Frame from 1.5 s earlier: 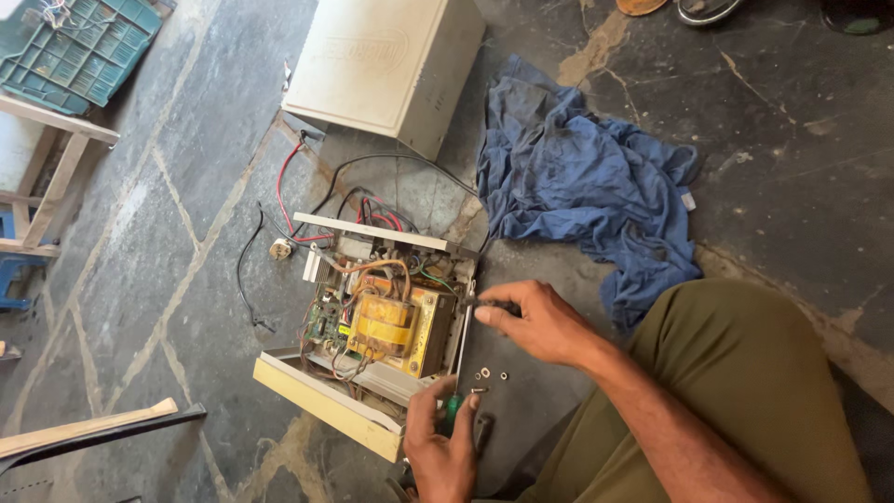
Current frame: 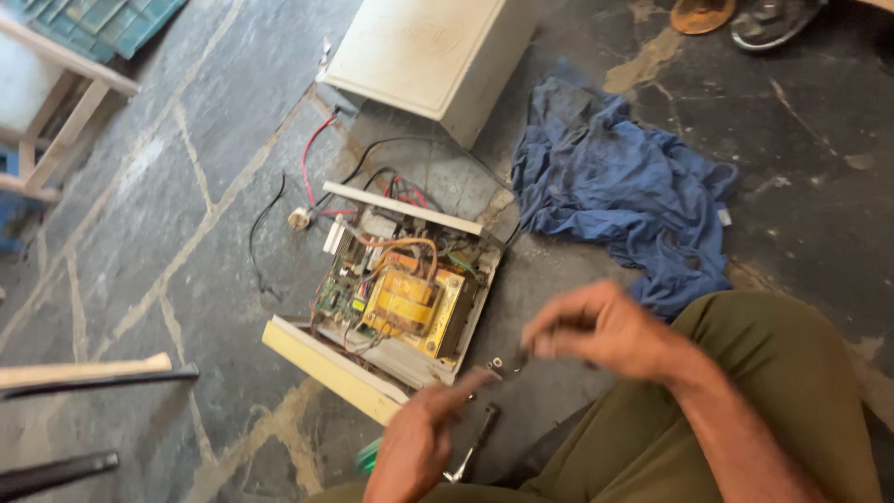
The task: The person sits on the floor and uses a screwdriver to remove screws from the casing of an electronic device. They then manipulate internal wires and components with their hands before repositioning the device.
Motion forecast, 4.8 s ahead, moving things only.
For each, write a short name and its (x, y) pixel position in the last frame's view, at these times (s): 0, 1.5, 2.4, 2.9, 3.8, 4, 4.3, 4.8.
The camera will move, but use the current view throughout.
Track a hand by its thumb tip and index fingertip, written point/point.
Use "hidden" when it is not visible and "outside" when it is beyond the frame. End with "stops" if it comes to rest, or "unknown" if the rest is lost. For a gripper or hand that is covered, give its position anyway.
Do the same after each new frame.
green-handled screwdriver: (370, 456) hidden hidden (474, 418) (460, 392) (451, 380) (453, 367) (428, 379)
small dark scrap of rag: hidden (514, 368) (480, 344) (462, 331) (362, 357) (347, 351) (360, 361) (386, 349)
left hand: (441, 423)/(482, 377) (458, 430)/(471, 395) (499, 443)/(506, 425) (480, 375)/(459, 347) (416, 355)/(407, 347) (373, 358)/(388, 349) (366, 363)/(371, 362) (304, 337)/(279, 337)
right hand: (543, 349)/(526, 337) (501, 373)/(502, 370) (517, 377)/(512, 368) (489, 373)/(481, 363) (472, 418)/(467, 385) (466, 386)/(450, 375) (467, 381)/(469, 366) (446, 402)/(447, 386)

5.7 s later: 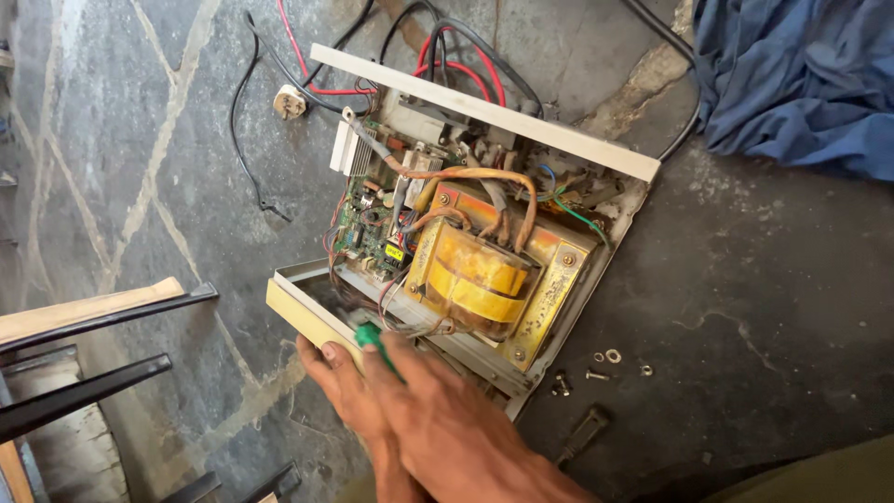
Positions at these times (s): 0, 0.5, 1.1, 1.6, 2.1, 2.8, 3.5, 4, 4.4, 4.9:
green-handled screwdriver: (369, 337) (350, 318) hidden hidden hidden hidden hidden hidden hidden (648, 495)
open inverter chassis with yellow transformer: (454, 251) (461, 250) (454, 249) (449, 259) (456, 249) (450, 248) (448, 241) (436, 260) (441, 258) (441, 240)
small dark scrap of rag: (344, 307) (330, 305) hidden hidden hidden hidden hidden hidden hidden (499, 424)
left hand: (325, 347)/(310, 330) (318, 356)/(301, 334) (318, 351)/(303, 327) (356, 348)/(320, 322) (363, 339)/(339, 328) (367, 359)/(350, 344) (371, 376)/(344, 360) (367, 378)/(333, 362) (334, 372)/(309, 354) (308, 379)/(287, 367)
right hand: (409, 404)/(377, 341) (377, 364)/(351, 331) (330, 327)/(322, 309) (358, 365)/(351, 351) (370, 371)/(368, 364) (331, 384)/(332, 387) (305, 437)/(262, 403) (396, 438)/(360, 427) (422, 478)/(416, 419) outside

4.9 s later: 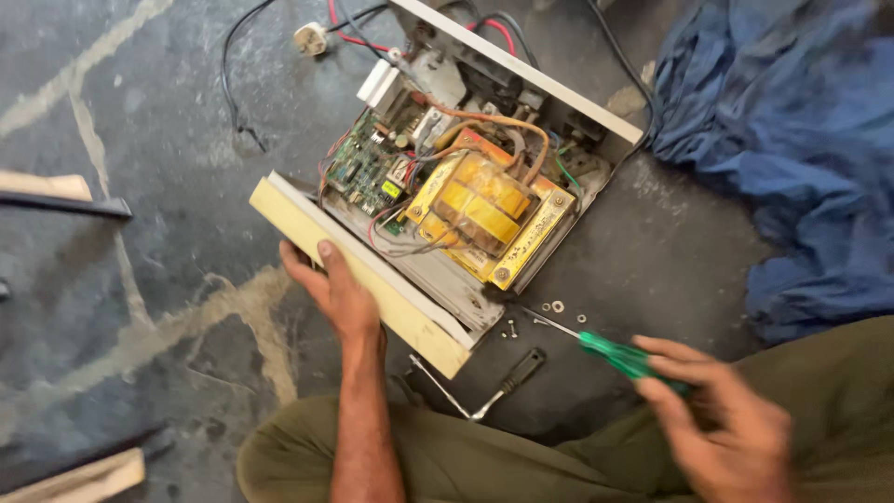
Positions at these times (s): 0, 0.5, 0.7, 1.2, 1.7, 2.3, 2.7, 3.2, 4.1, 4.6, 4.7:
green-handled screwdriver: (592, 342) (529, 342) (515, 333) (520, 334) (596, 378) (556, 402) (520, 407) (496, 364) (465, 332) (499, 331) (509, 321)
open inverter chassis with yellow transformer: (450, 196) (415, 212) (421, 215) (422, 219) (422, 226) (418, 220) (422, 221) (417, 226) stops
small dark scrap of rag: (499, 295) (477, 306) (486, 309) (507, 319) (528, 328) (499, 355) (461, 392) (445, 375) (435, 374) (454, 366) (458, 365)
left hand: (324, 247)/(289, 242) (325, 266)/(280, 264) (328, 264)/(285, 263) (327, 270)/(293, 266) (330, 270)/(296, 259) (335, 268)/(298, 258) stops
right hand: (645, 383)/(655, 364) (564, 389)/(543, 341) (547, 386)/(524, 341) (558, 389)/(535, 343) (639, 433)/(608, 374) (577, 442)/(563, 383) (517, 433)/(518, 386) (468, 380)/(497, 343) (431, 321)/(482, 304) (477, 310)/(522, 306) (486, 306)/(531, 303)

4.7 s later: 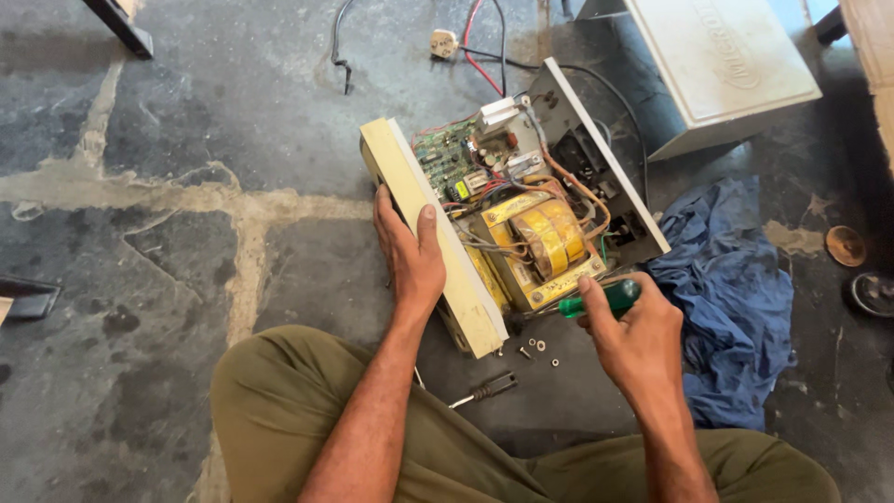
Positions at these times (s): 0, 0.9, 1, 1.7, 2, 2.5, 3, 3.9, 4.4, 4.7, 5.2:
green-handled screwdriver: (581, 303) (667, 292) (634, 318) (640, 320) (625, 346) (611, 367) (559, 378) (561, 372) (562, 376) (560, 371) (568, 367)
small dark scrap of rag: (515, 324) (589, 287) (549, 318) (590, 286) (586, 290) (559, 305) (514, 322) (506, 312) (512, 323) stops
left hand: (428, 210)/(384, 187) (429, 210)/(385, 188) (430, 208)/(385, 186) (425, 209)/(381, 186) (425, 211)/(381, 189) (425, 210)/(384, 187) (426, 211)/(383, 189) (454, 230)/(396, 190) stops
right hand: (579, 286)/(595, 299) (664, 280)/(678, 292) (662, 300)/(666, 306) (628, 338)/(650, 326) (616, 372)/(639, 349) (612, 407)/(624, 380) (572, 417)/(576, 387) (584, 421)/(581, 385) (601, 438)/(569, 398) (595, 434)/(579, 407) (618, 443)/(583, 400)

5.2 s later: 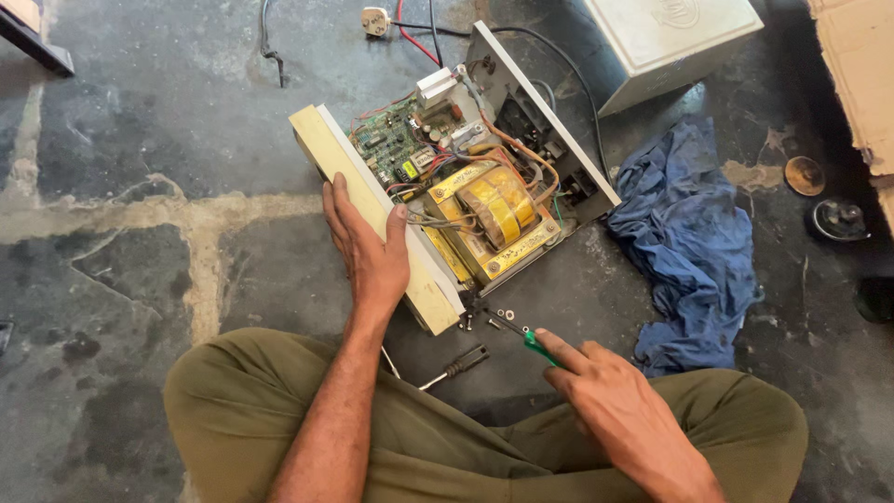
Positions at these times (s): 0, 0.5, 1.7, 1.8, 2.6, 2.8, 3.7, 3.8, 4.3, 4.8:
green-handled screwdriver: (531, 340) (509, 329) (522, 359) (529, 356) (508, 348) (496, 340) (531, 357) (515, 365) (509, 353) (507, 361)
small dark scrap of rag: (472, 300) (467, 276) (468, 282) (469, 282) (469, 289) (466, 285) (466, 286) (467, 279) (471, 284) (470, 285)
right hand: (583, 411)/(547, 371) (538, 390)/(517, 353) (555, 433)/(528, 389) (553, 425)/(535, 387) (520, 399)/(517, 385) (514, 402)/(512, 386) (532, 419)/(524, 386) (524, 427)/(513, 396) (515, 414)/(508, 385) (517, 419)/(509, 389)

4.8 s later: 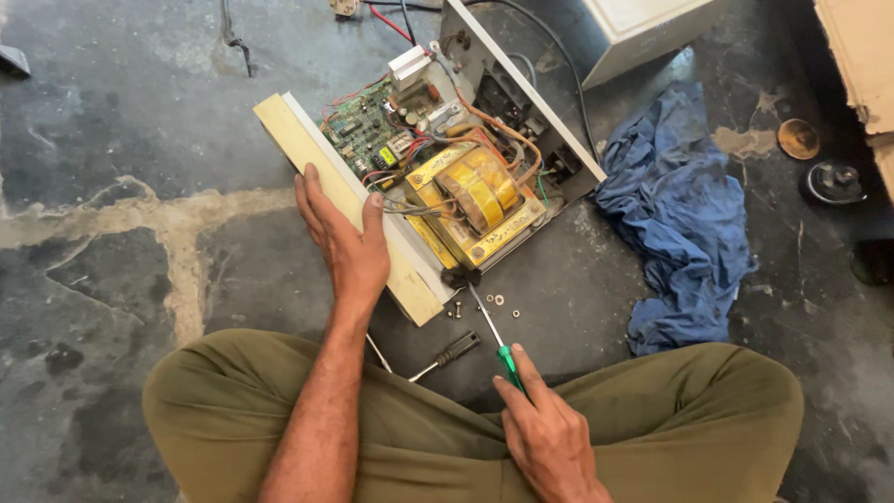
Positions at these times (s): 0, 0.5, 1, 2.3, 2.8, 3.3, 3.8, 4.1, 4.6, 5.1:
green-handled screwdriver: (503, 352) (514, 346) (520, 342) (583, 296) (612, 292) (598, 294) (558, 296) (676, 286) (727, 279) (750, 288)
open inverter chassis with yellow transformer: (430, 165) (434, 165) (434, 166) (430, 166) (428, 165) (428, 167) (426, 166) (440, 162) (462, 167) (531, 181)
small dark scrap of rag: (460, 277) (457, 276) (492, 275) (521, 242) (530, 233) (530, 233) (530, 233) (530, 233) hidden hidden
left hand: (379, 199)/(309, 168) (378, 200)/(310, 169) (380, 199)/(312, 167) (376, 201)/(310, 169) (375, 200)/(309, 170) (374, 200)/(309, 168) (372, 199)/(303, 164) (518, 259)/(524, 239) (532, 241)/(531, 229) (609, 222)/(608, 216)
right hand: (515, 411)/(505, 381) (523, 396)/(516, 355) (540, 382)/(533, 349) (592, 327)/(588, 296) (611, 323)/(612, 293) (593, 318)/(598, 290) (558, 326)/(560, 297) (685, 323)/(692, 293) (729, 310)/(731, 286) (751, 322)/(753, 297)

